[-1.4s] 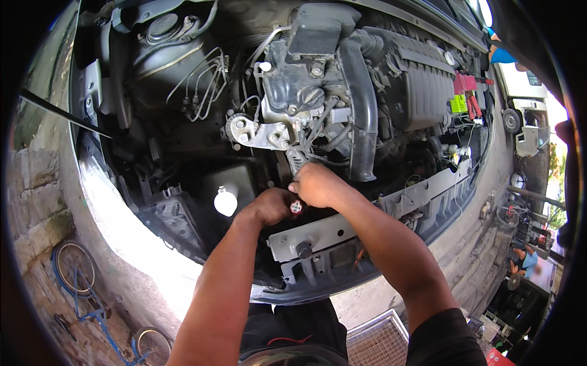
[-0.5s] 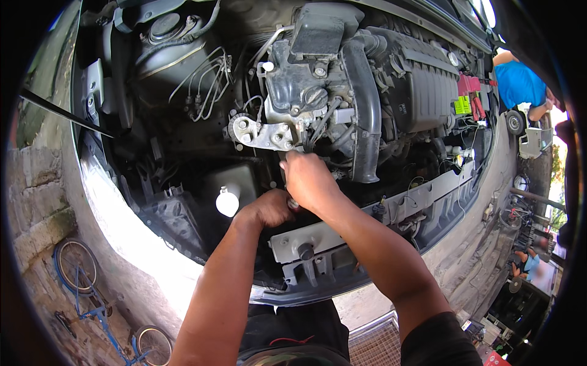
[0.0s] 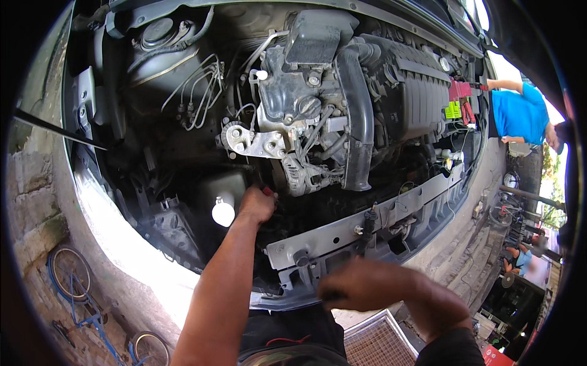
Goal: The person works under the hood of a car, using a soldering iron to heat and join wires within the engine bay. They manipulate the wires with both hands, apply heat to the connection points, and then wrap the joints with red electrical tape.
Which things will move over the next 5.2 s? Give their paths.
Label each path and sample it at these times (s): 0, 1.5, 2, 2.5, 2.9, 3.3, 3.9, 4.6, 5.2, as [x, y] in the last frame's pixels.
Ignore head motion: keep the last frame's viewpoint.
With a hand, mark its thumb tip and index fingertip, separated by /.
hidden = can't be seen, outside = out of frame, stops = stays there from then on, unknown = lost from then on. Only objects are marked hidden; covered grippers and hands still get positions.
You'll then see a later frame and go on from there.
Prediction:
red wiring connector with coloured wires: [268, 191] [283, 204] [282, 199] [289, 202] [287, 196] [276, 194] [285, 201] [279, 195] [277, 199]
left hand: [276, 195]/[270, 194] [286, 218]/[282, 206] [280, 207]/[272, 201] [285, 220]/[283, 212] [288, 224]/[286, 219] [283, 206]/[282, 204] [284, 216]/[283, 205] [288, 212]/[281, 206] [288, 218]/[286, 211]
right hand: [327, 309]/[324, 296] [287, 192]/[289, 191] [289, 212]/[276, 190] [292, 210]/[290, 197] [292, 203]/[289, 190] [292, 210]/[293, 200] [296, 203]/[299, 200] [302, 205]/[303, 202] [317, 197]/[316, 194]

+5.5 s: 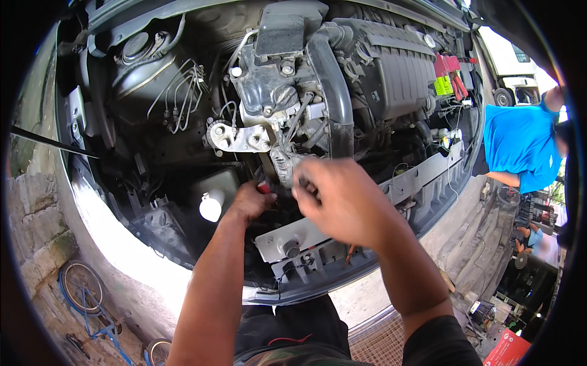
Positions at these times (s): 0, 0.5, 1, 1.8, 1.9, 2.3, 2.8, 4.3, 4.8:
red wiring connector with coloured wires: [263, 187] [260, 187] [272, 192] [266, 187] [268, 188] [260, 189] [260, 196] [245, 197] [245, 197]
black test light probe with orange tip: [351, 251] [351, 251] [351, 251] [351, 251] [351, 251] [375, 214] [364, 225] stops
left hand: [277, 199]/[270, 185] [265, 200]/[261, 184] [274, 205]/[271, 191] [272, 191]/[269, 183] [273, 190]/[270, 182] [265, 190]/[261, 185] [270, 208]/[258, 188] [258, 207]/[254, 205] [259, 207]/[255, 203]
right hand: [300, 189]/[304, 183] [327, 254]/[328, 244] [284, 210]/[288, 204] [358, 213]/[379, 205] [359, 230]/[381, 213] [357, 231]/[364, 219] [348, 239]/[359, 226] [344, 245]/[368, 216] [344, 245]/[371, 211]

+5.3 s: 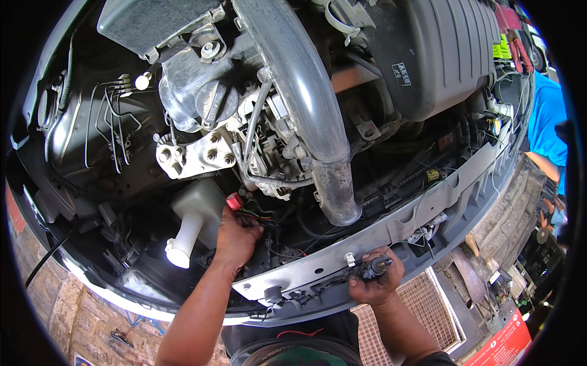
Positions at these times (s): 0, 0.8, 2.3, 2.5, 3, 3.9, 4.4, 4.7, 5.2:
red wiring connector with coloured wires: [234, 201] [242, 202] [240, 202] [240, 199] [242, 199] [272, 218] [277, 213] stops
black test light probe with orange tip: [371, 269] [370, 269] [370, 273] [371, 269] [373, 271] [338, 252] [321, 251] [309, 256] [321, 247]
left hand: [261, 230]/[242, 206] [257, 220]/[249, 200] [251, 220]/[246, 198] [251, 217]/[247, 198] [256, 220]/[248, 198] [267, 224]/[276, 215] [271, 219]/[279, 212] stops
right hand: [345, 276]/[379, 246] [346, 276]/[381, 247] [347, 279]/[370, 259] [347, 277]/[371, 257] [349, 278]/[369, 262] [300, 257]/[334, 232] [287, 246]/[312, 237] [278, 252]/[294, 241] [302, 242]/[310, 237]

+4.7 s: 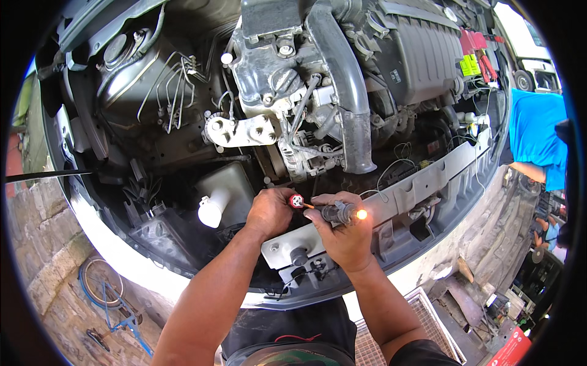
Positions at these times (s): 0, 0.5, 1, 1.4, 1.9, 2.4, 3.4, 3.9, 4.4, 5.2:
red wiring connector with coloured wires: [296, 201] [294, 202] [296, 202] [296, 201] [296, 200] [277, 182] [268, 183] [264, 183] [267, 183] [262, 189]
black test light probe with orange tip: [335, 213] [344, 206] [350, 206] [344, 207] [342, 208] [348, 214] [357, 234] stops
left hand: [292, 205]/[297, 200] [290, 206]/[296, 200] [291, 205]/[296, 201] [292, 205]/[297, 201] [292, 205]/[297, 200] [277, 196]/[273, 193] [280, 209]/[267, 198] [283, 216]/[264, 197] [279, 206]/[271, 197] [280, 205]/[267, 198]
right hand: [306, 214]/[321, 202] [325, 210]/[336, 196] [325, 211]/[336, 196] [325, 211]/[336, 196] [322, 212]/[330, 197] [322, 214]/[342, 199] [328, 235]/[353, 217] stops

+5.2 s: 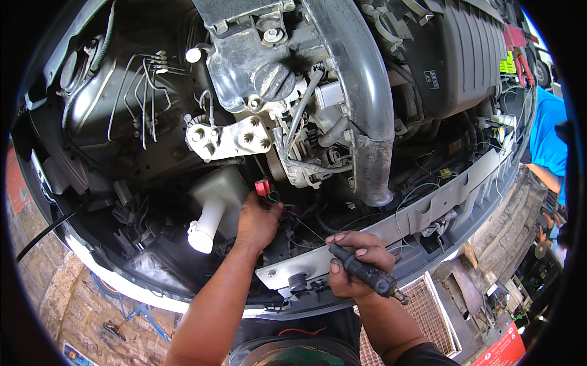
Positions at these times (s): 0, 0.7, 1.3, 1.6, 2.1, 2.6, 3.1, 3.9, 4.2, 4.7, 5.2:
left hand: [282, 206]/[269, 196] [282, 210]/[268, 195] [281, 206]/[269, 196] [282, 211]/[268, 198] [274, 212]/[268, 199] [283, 214]/[269, 196] [284, 214]/[268, 197] [272, 226]/[257, 205] [277, 225]/[265, 204] [281, 223]/[269, 204] [285, 214]/[268, 200]
right hand: [328, 261]/[359, 252] [327, 263]/[358, 253] [327, 265]/[359, 255] [329, 269]/[362, 258] [330, 270]/[362, 260] [329, 267]/[360, 258] [329, 269]/[365, 258] [329, 273]/[365, 263] [326, 275]/[369, 264] [332, 276]/[369, 261] [328, 268]/[362, 257]

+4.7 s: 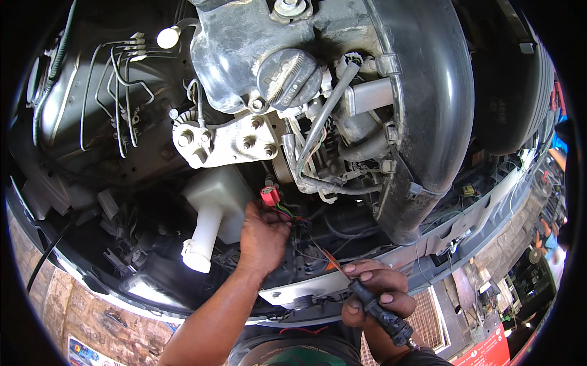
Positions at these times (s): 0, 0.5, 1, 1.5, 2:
red wiring connector with coloured wires: [270, 195] [262, 194] [268, 190] [287, 204] [277, 189]
black test light probe with orange tip: [376, 309] [373, 308] [369, 301] [367, 288] [368, 265]
left hand: [285, 226]/[272, 204] [289, 216]/[271, 199] [286, 214]/[273, 192] [288, 218]/[289, 201] [292, 205]/[286, 189]
right hand: [340, 305]/[383, 297] [336, 294]/[376, 293] [334, 286]/[368, 281] [334, 275]/[367, 270] [339, 270]/[370, 255]

